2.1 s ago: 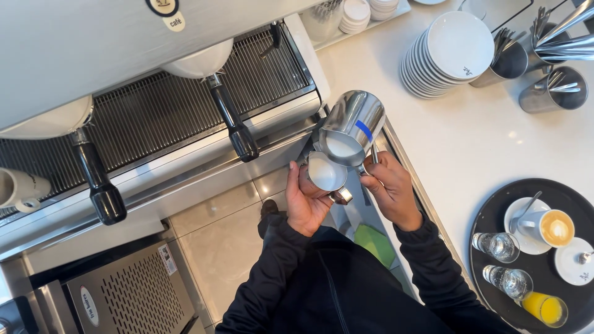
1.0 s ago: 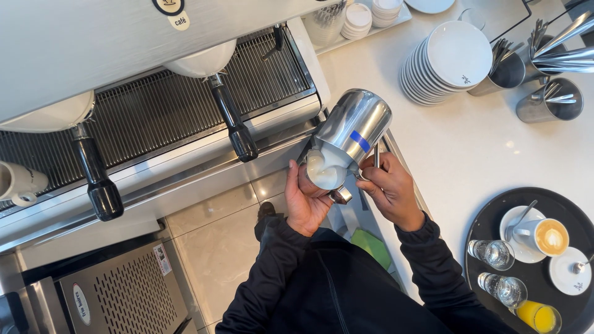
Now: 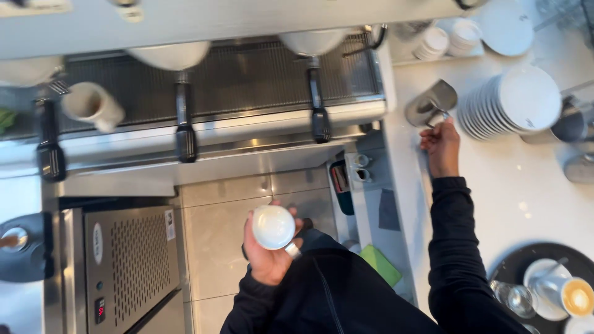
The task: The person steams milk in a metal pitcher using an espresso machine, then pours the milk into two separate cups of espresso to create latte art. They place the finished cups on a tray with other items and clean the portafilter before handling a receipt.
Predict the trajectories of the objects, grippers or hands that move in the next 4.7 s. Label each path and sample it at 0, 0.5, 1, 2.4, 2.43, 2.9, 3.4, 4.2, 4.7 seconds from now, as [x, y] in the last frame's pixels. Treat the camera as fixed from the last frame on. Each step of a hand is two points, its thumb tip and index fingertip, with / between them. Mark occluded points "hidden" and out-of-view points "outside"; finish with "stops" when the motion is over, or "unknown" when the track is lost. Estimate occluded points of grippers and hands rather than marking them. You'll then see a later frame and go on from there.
large steel pitcher with blue tape: [431, 104] [441, 85] stops
small steel milk pitcher: [274, 228] [162, 268] [68, 238] [159, 216] [175, 216] [374, 206] [432, 141] [428, 138] [423, 159]
white coffee cup: [92, 105] [92, 105] [92, 105] [92, 105] [92, 105] [92, 105] [123, 113] [164, 164] [283, 192]
left hand: [249, 214]/[278, 204] [137, 257]/[162, 239] [45, 223]/[74, 206] [110, 185]/[137, 176] [126, 183]/[150, 176] [164, 142]/[164, 140] [128, 142]/[140, 140] [157, 210]/[171, 210] [258, 244]/[268, 240]
right hand: [453, 119]/[438, 132] [364, 190]/[364, 194] [79, 270]/[88, 257] [175, 239]/[174, 240] [190, 239]/[188, 241] [384, 228]/[373, 239] [442, 160]/[429, 163] [439, 154]/[427, 157] [457, 168]/[453, 169]

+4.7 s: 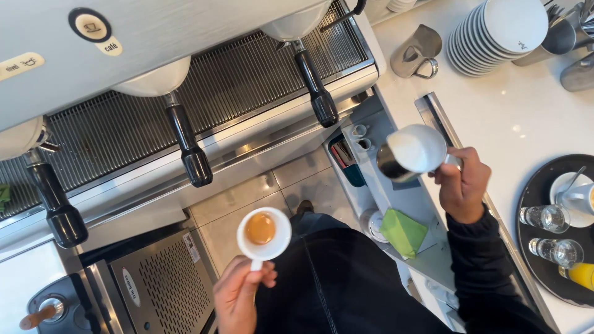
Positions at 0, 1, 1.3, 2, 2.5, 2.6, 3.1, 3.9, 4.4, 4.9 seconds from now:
small steel milk pitcher: [411, 153] [395, 188] [394, 190] [428, 205] [449, 226] [451, 220] [452, 255] [464, 268] [461, 250] [454, 248]
white coffee cup: [264, 234] [317, 181] [316, 177] [329, 172] [332, 172] [334, 172] [335, 170] [336, 174] [333, 174] [329, 177]
left hand: [253, 271]/[262, 263] [333, 239]/[323, 222] [336, 238]/[324, 221] [344, 239]/[334, 222] [345, 240]/[335, 221] [347, 241]/[337, 223] [347, 241]/[337, 223] [346, 247]/[339, 229] [346, 251]/[338, 231] [347, 253]/[338, 230]
right hand: [446, 161]/[443, 160] [431, 219]/[448, 187] [427, 221]/[445, 193] [463, 243]/[486, 241] [487, 271]/[502, 242] [493, 267]/[504, 247] [494, 304]/[519, 292] [493, 306]/[511, 282] [495, 290]/[519, 273] [496, 279]/[522, 262]

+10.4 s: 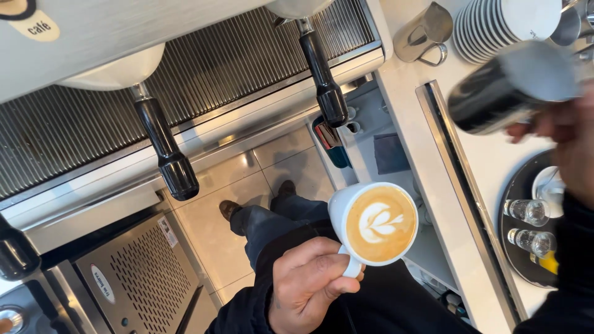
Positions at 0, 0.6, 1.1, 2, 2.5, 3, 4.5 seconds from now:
small steel milk pitcher: [512, 88] [411, 80] [424, 94] stops
white coffee cup: [374, 222] [368, 233] [394, 249] outside outside outside outside
left hand: [359, 289]/[358, 265] [343, 294]/[348, 273] [357, 298]/[361, 283] outside outside outside/[558, 325] [520, 243]/[502, 224]
right hand: [565, 95]/[539, 129] [434, 88]/[422, 102] [438, 207]/[460, 130] outside outside outside [565, 268]/outside

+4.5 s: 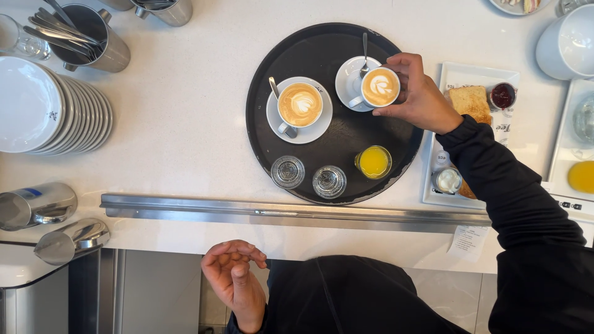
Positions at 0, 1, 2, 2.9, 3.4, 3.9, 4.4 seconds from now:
white coffee cup: [379, 89] [375, 81] [375, 79] [344, 66] [344, 66] [344, 66] hidden
small metal teaspoon: [365, 54] [366, 51] [358, 55] [345, 63] [345, 63] hidden hidden
left hand: [236, 263]/[226, 245] [231, 260]/[220, 243] [230, 263]/[221, 247] [197, 270]/[218, 280] [188, 279]/[208, 288] outside outside
right hand: [376, 114]/[392, 60] [373, 105]/[387, 58] [372, 104]/[386, 53] outside outside [219, 304]/[243, 295] outside

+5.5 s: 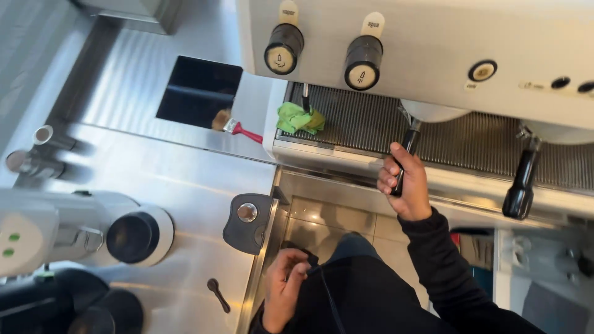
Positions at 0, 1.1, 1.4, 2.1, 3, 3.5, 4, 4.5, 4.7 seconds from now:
black-handled portafilter: [407, 148] [333, 126] [309, 127] [277, 135] [202, 63] [217, 63] [216, 63] [200, 94] [188, 95]
red-handled brush: [235, 127] [235, 127] [235, 127] [235, 127] [235, 127] [235, 127] [235, 127] [231, 115] [218, 80]
left hand: [305, 263]/[306, 257] [227, 222]/[235, 214] [220, 218]/[235, 212] [205, 218]/[222, 212] [179, 179]/[191, 184] [213, 132]/[211, 133] [200, 92]/[208, 95] [204, 108]/[202, 110] [192, 110]/[187, 114]
right hand: [398, 145]/[400, 157] [308, 131]/[312, 137] [283, 142]/[289, 144] [254, 157]/[260, 157] [198, 88]/[203, 85] [222, 83]/[226, 64] [214, 83]/[220, 79] [242, 129]/[241, 116] [228, 99]/[229, 89]

